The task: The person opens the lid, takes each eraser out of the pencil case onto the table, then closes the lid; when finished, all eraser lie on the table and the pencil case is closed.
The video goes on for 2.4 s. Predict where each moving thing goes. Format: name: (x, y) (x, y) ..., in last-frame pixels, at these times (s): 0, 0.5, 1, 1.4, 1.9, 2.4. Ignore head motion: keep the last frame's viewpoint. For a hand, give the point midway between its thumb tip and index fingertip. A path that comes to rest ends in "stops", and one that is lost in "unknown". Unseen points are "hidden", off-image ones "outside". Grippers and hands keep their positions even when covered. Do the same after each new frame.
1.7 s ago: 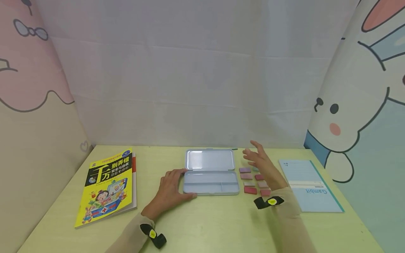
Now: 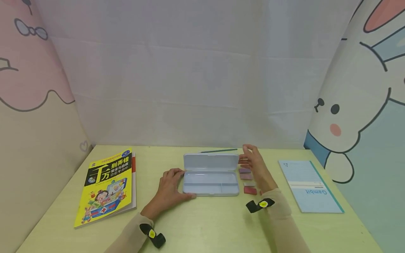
right hand: (243, 147) (229, 162) (224, 174) stops

